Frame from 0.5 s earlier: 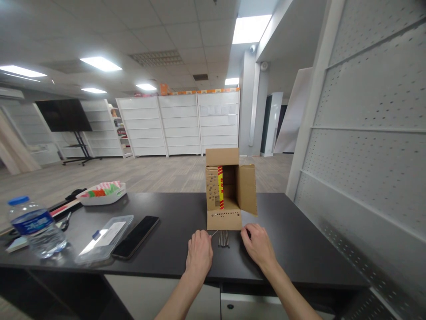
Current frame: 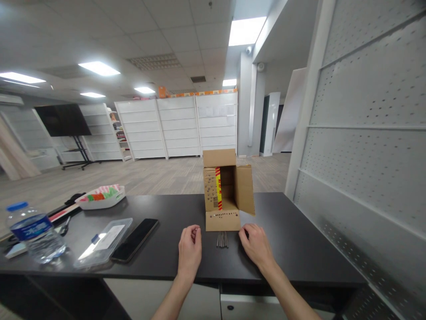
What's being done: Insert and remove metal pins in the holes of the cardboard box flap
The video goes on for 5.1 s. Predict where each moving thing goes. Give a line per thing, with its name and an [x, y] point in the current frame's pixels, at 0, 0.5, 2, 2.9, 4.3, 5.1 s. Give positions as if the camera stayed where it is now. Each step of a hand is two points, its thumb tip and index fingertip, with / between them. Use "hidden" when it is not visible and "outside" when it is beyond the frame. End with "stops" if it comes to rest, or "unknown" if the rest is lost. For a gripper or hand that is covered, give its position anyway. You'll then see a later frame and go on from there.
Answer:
metal pin: [196, 232] [208, 230] [214, 219] [214, 216] [216, 214] [217, 213]
left hand: [198, 228]/[200, 229] [208, 230]/[211, 232] [211, 221]/[215, 218] [213, 217]/[215, 214] [216, 216]/[218, 214] [216, 215]/[217, 215]

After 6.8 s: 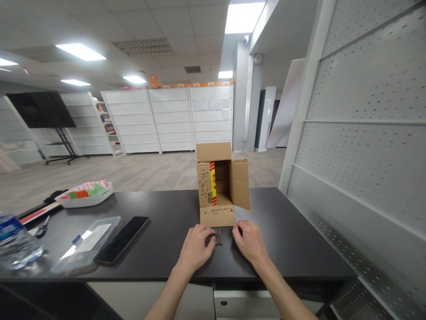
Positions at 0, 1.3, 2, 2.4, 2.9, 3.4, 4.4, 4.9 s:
metal pin: [214, 236] [209, 230] [208, 231] [207, 228] [202, 225] [201, 224] [202, 220] [206, 210]
left hand: [213, 238]/[217, 236] [207, 233]/[207, 234] [206, 234]/[205, 235] [205, 231]/[205, 235] [203, 226]/[205, 228] [202, 224]/[205, 225] [204, 223]/[207, 221] [205, 212]/[207, 211]

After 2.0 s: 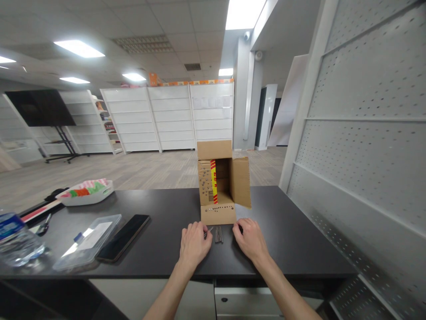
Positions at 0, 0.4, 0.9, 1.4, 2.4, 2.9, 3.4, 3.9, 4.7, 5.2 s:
metal pin: [208, 228] [208, 226] [203, 223] [202, 222] [203, 218] [206, 208] [207, 209] [209, 210] [212, 209] [213, 208]
left hand: [206, 231]/[206, 233] [206, 229]/[206, 233] [204, 224]/[205, 226] [202, 222]/[206, 223] [204, 221]/[208, 219] [206, 210]/[207, 209] [206, 212]/[209, 210] [209, 212]/[211, 211] stops

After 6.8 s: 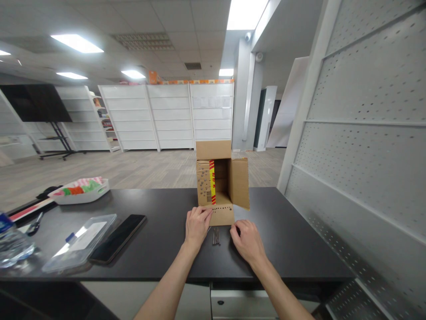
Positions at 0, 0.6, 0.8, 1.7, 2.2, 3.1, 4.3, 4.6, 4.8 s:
metal pin: hidden hidden hidden [205, 228] [204, 228] [207, 226] [205, 214] [209, 207] [210, 208]
left hand: [210, 213]/[213, 211] [210, 213]/[211, 211] [207, 213]/[208, 214] [206, 228]/[204, 230] [204, 227]/[204, 231] [206, 225]/[204, 230] [205, 214]/[209, 214] [208, 208]/[212, 208] [210, 209]/[213, 209]

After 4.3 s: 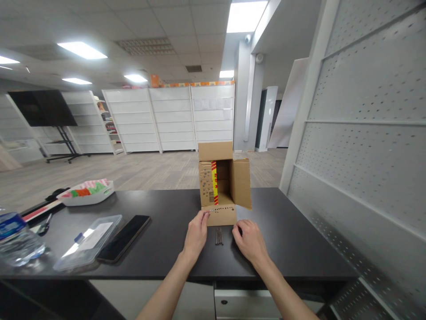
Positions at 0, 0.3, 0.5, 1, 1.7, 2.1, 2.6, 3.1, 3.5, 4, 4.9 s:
metal pin: [208, 214] [211, 207] [212, 208] [214, 209] [215, 209] [215, 209] [216, 209] [216, 209] [216, 209] hidden hidden
metal pin: hidden hidden hidden hidden hidden hidden [217, 236] [217, 236] [217, 235] [214, 233] [209, 229]
left hand: [207, 214]/[212, 214] [211, 208]/[214, 208] [212, 209]/[216, 210] [214, 210]/[217, 209] [214, 211]/[216, 210] [214, 212]/[216, 213] [209, 219]/[212, 220] [211, 231]/[213, 233] [211, 233]/[213, 235] [212, 235]/[214, 236] [206, 229]/[209, 233]

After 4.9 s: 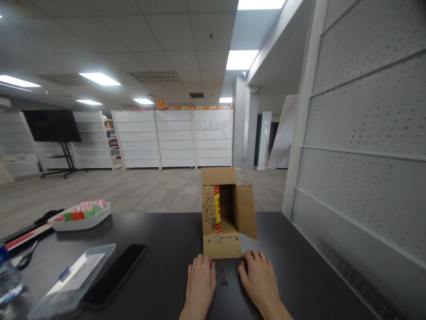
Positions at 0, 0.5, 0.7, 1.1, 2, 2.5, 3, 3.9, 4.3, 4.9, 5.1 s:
metal pin: [212, 261] [211, 257] [207, 250] [212, 243] [217, 234] [219, 235] [221, 238] [219, 238] [217, 240] [220, 238] [220, 238]
left hand: [209, 262]/[212, 267] [209, 257]/[212, 264] [209, 248]/[211, 253] [213, 244]/[215, 243] [216, 235]/[220, 233] [218, 236]/[222, 234] [222, 240]/[224, 238] [219, 239]/[221, 239] [218, 242]/[220, 245] [218, 271]/[218, 271] [218, 271]/[218, 271]
right hand: [246, 260]/[243, 261] [252, 250]/[251, 254] stops

